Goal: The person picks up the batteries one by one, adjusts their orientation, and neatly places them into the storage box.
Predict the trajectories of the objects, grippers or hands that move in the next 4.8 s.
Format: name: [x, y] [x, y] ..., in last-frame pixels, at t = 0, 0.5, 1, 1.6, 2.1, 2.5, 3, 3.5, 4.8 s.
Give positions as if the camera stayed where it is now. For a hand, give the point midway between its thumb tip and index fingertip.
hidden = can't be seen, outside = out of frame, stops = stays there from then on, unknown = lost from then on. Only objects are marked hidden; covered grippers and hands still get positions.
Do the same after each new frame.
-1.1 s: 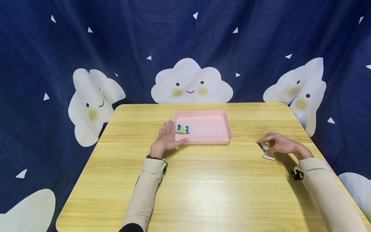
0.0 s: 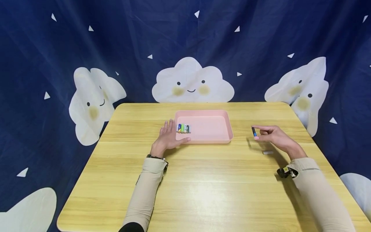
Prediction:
black and blue battery: [254, 132] [240, 122] [213, 120] [199, 125] [195, 129] [194, 129] stops
right hand: [253, 132] [239, 121] [213, 120] [198, 126] [194, 130] [192, 130] [189, 130] [189, 129] [254, 139]

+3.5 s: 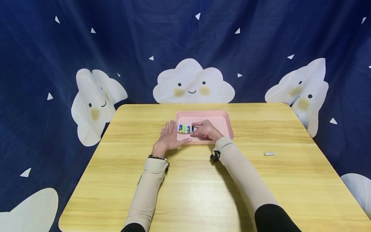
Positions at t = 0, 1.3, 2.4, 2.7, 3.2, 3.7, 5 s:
white battery: [269, 153] [269, 153] [267, 152] [267, 153] [262, 153] [248, 140] [201, 124]
right hand: [190, 130] [255, 139] [266, 151] [266, 154] [261, 154] [248, 140] [201, 124]

